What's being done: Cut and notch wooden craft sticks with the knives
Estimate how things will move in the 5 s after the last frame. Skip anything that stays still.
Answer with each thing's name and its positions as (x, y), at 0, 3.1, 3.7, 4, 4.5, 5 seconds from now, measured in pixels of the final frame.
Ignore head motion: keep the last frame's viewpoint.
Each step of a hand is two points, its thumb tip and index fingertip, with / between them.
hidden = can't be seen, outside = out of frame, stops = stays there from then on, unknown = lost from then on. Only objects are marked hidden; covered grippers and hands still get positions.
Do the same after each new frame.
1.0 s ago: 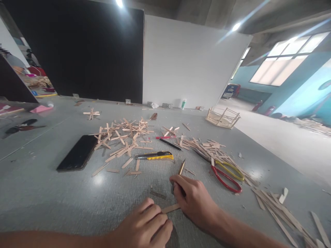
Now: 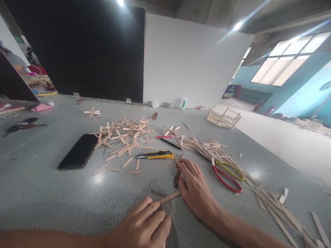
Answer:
wooden craft stick: (167, 199) (170, 209) (173, 216) (169, 206) (172, 215) (169, 220)
black pen: (171, 144) (171, 144) (202, 163) (203, 204) (207, 200) (208, 203)
slim yellow craft knife: (178, 172) (172, 175) stops
left hand: (162, 225)/(171, 221) (170, 246)/(179, 234) (165, 233)/(176, 219) (166, 228)/(173, 225) (164, 231)/(173, 227) (167, 237)/(172, 218)
right hand: (184, 176)/(175, 164) (181, 152)/(176, 146) (183, 159)/(183, 161) (174, 193)/(177, 199) (176, 188)/(183, 201) (176, 187)/(182, 200)

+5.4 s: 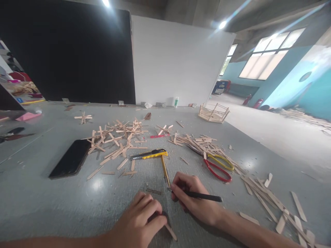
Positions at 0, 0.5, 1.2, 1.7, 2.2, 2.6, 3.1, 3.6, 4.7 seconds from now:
wooden craft stick: (168, 227) (166, 214) (172, 212) (169, 210) (169, 209) (173, 211) (173, 212) (165, 209) (169, 206)
left hand: (166, 233)/(163, 228) (153, 220)/(169, 220) (165, 235)/(172, 217) (158, 225)/(169, 217) (158, 228)/(170, 217) (160, 234)/(173, 221) (162, 237)/(174, 223) (167, 232)/(168, 209) (154, 203)/(164, 200)
right hand: (170, 183)/(176, 194) (169, 184)/(175, 195) (169, 186)/(177, 197) (168, 186)/(176, 196) (168, 188)/(181, 200) (169, 189)/(180, 203) (168, 191)/(181, 203) (169, 190)/(182, 202) (168, 186)/(179, 197)

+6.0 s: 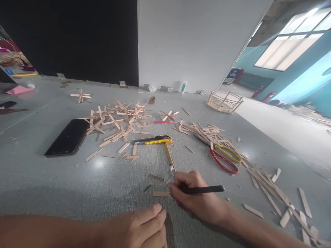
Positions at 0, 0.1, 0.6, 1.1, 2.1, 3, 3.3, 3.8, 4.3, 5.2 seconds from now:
left hand: (162, 235)/(161, 237) (166, 236)/(161, 232) (169, 234)/(162, 227) (168, 235)/(162, 225) (168, 233)/(162, 224) (167, 221)/(167, 208) (166, 219)/(166, 208) (165, 219)/(166, 210) stops
right hand: (167, 185)/(182, 199) (166, 186)/(181, 198) (167, 186)/(183, 198) (167, 187)/(184, 199) (169, 187)/(181, 198) (169, 187)/(181, 198) (170, 187)/(184, 198) (171, 186)/(186, 197) stops

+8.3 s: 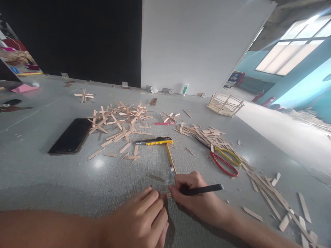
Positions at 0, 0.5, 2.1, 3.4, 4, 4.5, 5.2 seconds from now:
wooden craft stick: (169, 196) (169, 196) (170, 192) (158, 165) (136, 156) (139, 157) (141, 161)
black pen: (198, 190) (199, 188) (203, 170) stops
right hand: (171, 187)/(186, 198) (172, 187)/(187, 197) (180, 168)/(191, 179) (186, 156)/(185, 170) (183, 157)/(183, 171) stops

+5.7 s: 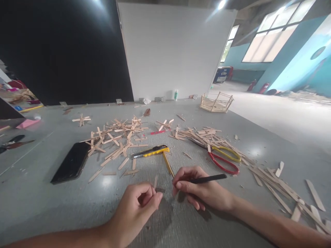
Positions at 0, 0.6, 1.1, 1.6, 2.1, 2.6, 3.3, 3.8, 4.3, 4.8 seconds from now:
wooden craft stick: (155, 185) (155, 176) (161, 177) (166, 180) (165, 178) (175, 207) (174, 206) stops
black pen: (202, 180) (199, 184) (201, 181) (203, 188) (208, 191) (210, 183) (204, 202) (203, 200) (202, 201) (201, 197)
slim yellow craft knife: (169, 167) (169, 167) (174, 160) (173, 165) stops
left hand: (161, 192)/(149, 208) (159, 191)/(156, 184) (157, 184)/(159, 178) (160, 182)/(160, 192) (152, 177)/(154, 183) (156, 204)/(163, 200) (160, 206)/(163, 216) stops
right hand: (175, 184)/(176, 187) (174, 178)/(168, 177) (178, 169)/(171, 167) (176, 176)/(174, 189) (176, 176)/(176, 192) (188, 163)/(182, 172) (170, 200)/(185, 212) (170, 199)/(185, 211) (170, 200)/(186, 211) (170, 199)/(185, 208)

